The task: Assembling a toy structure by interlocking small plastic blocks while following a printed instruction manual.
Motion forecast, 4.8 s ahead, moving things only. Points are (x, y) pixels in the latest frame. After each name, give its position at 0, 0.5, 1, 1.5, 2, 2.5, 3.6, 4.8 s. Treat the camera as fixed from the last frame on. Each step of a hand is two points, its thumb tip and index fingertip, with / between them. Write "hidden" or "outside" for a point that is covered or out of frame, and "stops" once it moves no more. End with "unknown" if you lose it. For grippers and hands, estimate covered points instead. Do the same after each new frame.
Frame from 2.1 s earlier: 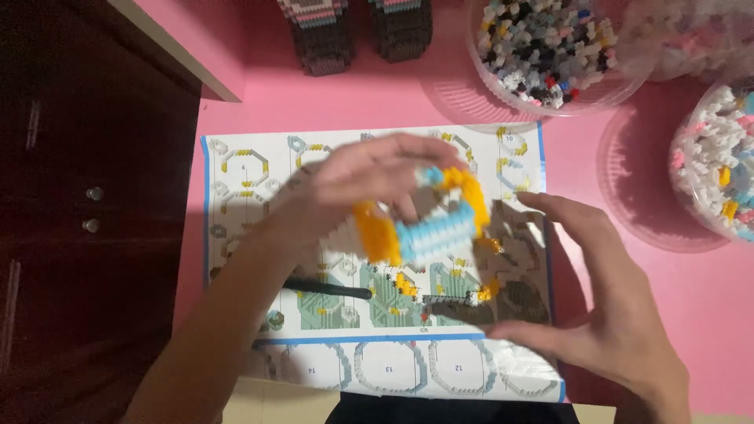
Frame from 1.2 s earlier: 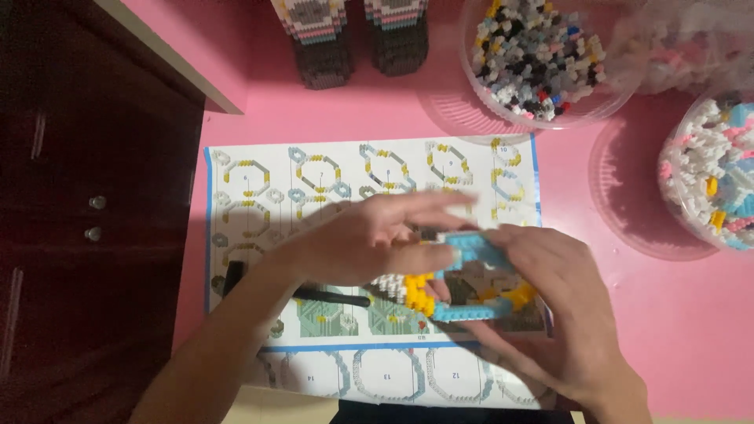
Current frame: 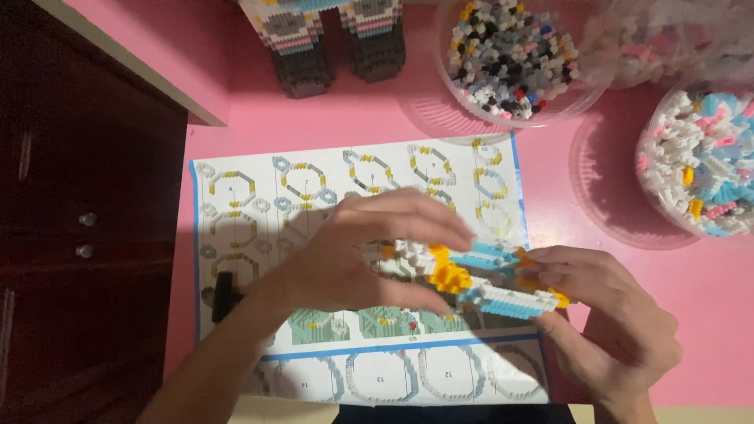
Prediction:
blue, white and orange block ring: (485, 278) (490, 284) (488, 298) (501, 296) (497, 297) (490, 293) (500, 301) (507, 286)
left hand: (447, 320)/(459, 251) (458, 316)/(465, 273) (471, 347)/(485, 301) (484, 331)/(490, 280) (482, 321)/(493, 284) (473, 313)/(491, 279) (488, 330)/(520, 269) (496, 323)/(496, 266)
right hand: (535, 314)/(545, 280) (535, 327)/(546, 285) (484, 349)/(513, 292) (513, 341)/(533, 286) (493, 338)/(515, 287) (485, 333)/(507, 282) (485, 336)/(507, 290) (507, 331)/(526, 279)

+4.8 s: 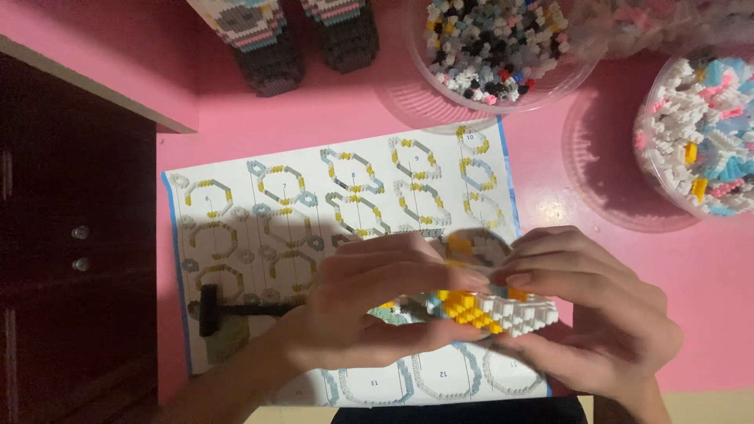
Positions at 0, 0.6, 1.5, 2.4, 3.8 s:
blue, white and orange block ring: (489, 292) (485, 281) (501, 278) (496, 275) (459, 275)
left hand: (478, 334)/(472, 278) (466, 306)/(463, 273) (461, 302)/(459, 267) (454, 294)/(459, 270) (461, 297)/(458, 270)
right hand: (493, 337)/(512, 280) (493, 324)/(509, 269) (550, 315)/(559, 270) (524, 307)/(526, 265) (472, 311)/(477, 270)

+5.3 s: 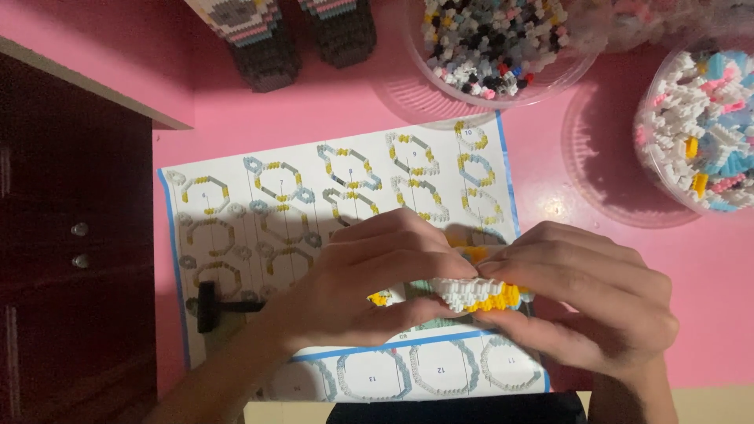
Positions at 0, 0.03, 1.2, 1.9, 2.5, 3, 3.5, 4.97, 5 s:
blue, white and orange block ring: (474, 283) (473, 282) (486, 287) (467, 294) (473, 291) (490, 272) (479, 264) (475, 262) (477, 257)
left hand: (453, 303)/(464, 273) (454, 306)/(464, 273) (456, 317)/(474, 290) (491, 352)/(480, 299) (484, 351)/(484, 294) (464, 297)/(464, 271) (456, 289)/(468, 267) (454, 286)/(447, 232) (450, 275)/(441, 222)
right hand: (473, 319)/(489, 265) (473, 320)/(490, 263) (498, 328)/(520, 282) (487, 334)/(504, 285) (490, 327)/(506, 281) (528, 318)/(526, 275) (491, 303)/(499, 266) (504, 293)/(523, 253) (511, 287)/(531, 248)

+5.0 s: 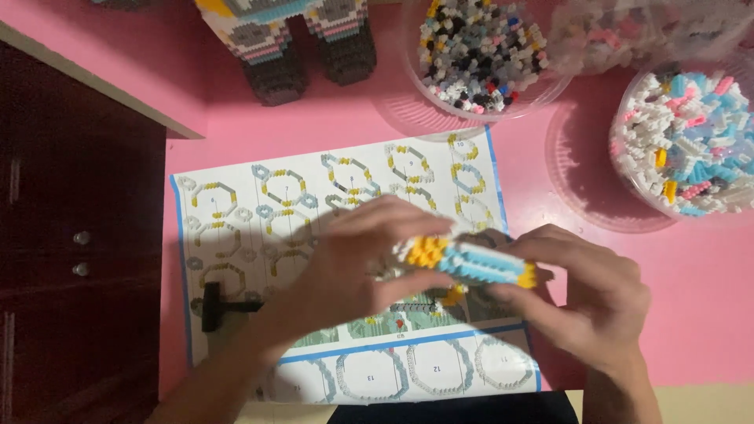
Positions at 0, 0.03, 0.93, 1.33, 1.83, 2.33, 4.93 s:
blue, white and orange block ring: (469, 259) (470, 255) (459, 227) (482, 219) (502, 237) (448, 227) (634, 293)
thin grey, white and orange block ring: (412, 281) (412, 281) (412, 281) (412, 281) (412, 281) (412, 281) (412, 243)
left hand: (449, 281)/(443, 228) (446, 271)/(438, 220) (407, 197)/(407, 211) (390, 181)/(425, 241) (418, 220)/(408, 230) (404, 218)/(412, 159) (402, 213)/(392, 205)
right hand: (496, 289)/(512, 252) (502, 284)/(519, 248) (493, 293)/(508, 203) (513, 251)/(519, 213) (543, 228)/(520, 219) (472, 279)/(421, 278) (729, 317)/(715, 303)

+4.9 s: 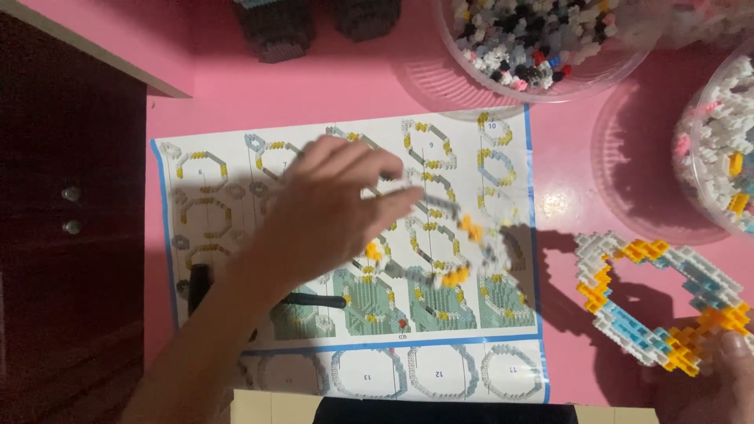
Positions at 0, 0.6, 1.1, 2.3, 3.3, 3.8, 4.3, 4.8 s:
blue, white and orange block ring: (662, 302) (635, 280) (630, 276) (632, 275) (621, 268) (611, 272) (604, 275) (652, 275)
thin grey, white and orange block ring: (426, 238) (422, 267) (420, 264) (412, 276) (385, 260) stops
left hand: (417, 201)/(406, 190) (402, 230)/(420, 217) (402, 225)/(411, 209) (400, 233)/(394, 231) (384, 221)/(380, 219) (389, 217)/(386, 217) (395, 219)/(389, 214) (392, 216)/(380, 218)
right hand: outside (707, 307)/(702, 287) (692, 302)/(703, 291) (702, 305)/(704, 294) (693, 299)/(697, 292) (686, 302)/(688, 292) (682, 303)/(677, 291) (727, 310)/(721, 300)

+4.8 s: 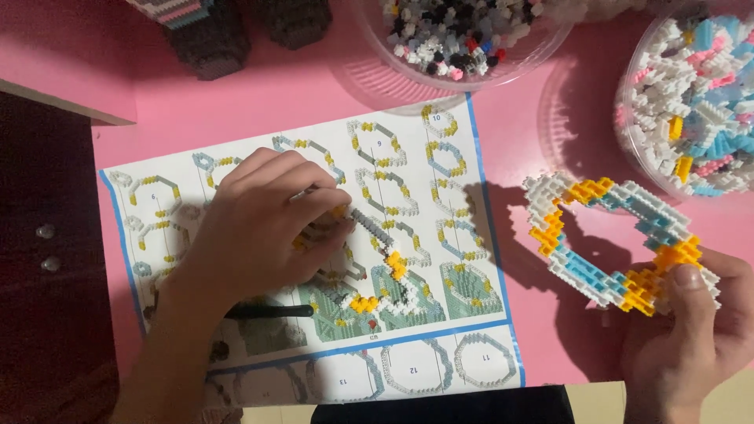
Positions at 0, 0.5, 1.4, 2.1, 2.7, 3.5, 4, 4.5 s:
blue, white and orange block ring: (615, 244) (614, 243) (598, 246) (577, 253) (594, 249) (594, 251) (593, 253) (650, 244)
thin grey, white and orange block ring: (350, 259) (349, 264) (336, 233) stops
left hand: (345, 215)/(332, 219) (345, 222)/(336, 215) (343, 202)/(324, 183) (353, 188)/(343, 175) (510, 395)/(497, 349) (475, 347)/(461, 309) (472, 347)/(470, 310) (478, 344)/(459, 303)
right hand: (687, 270)/(682, 261) (688, 271)/(687, 263) (670, 270)/(668, 263) (652, 271)/(649, 259) (666, 273)/(667, 260) (668, 274)/(670, 262) (668, 277)/(669, 264) (718, 284)/(726, 263)

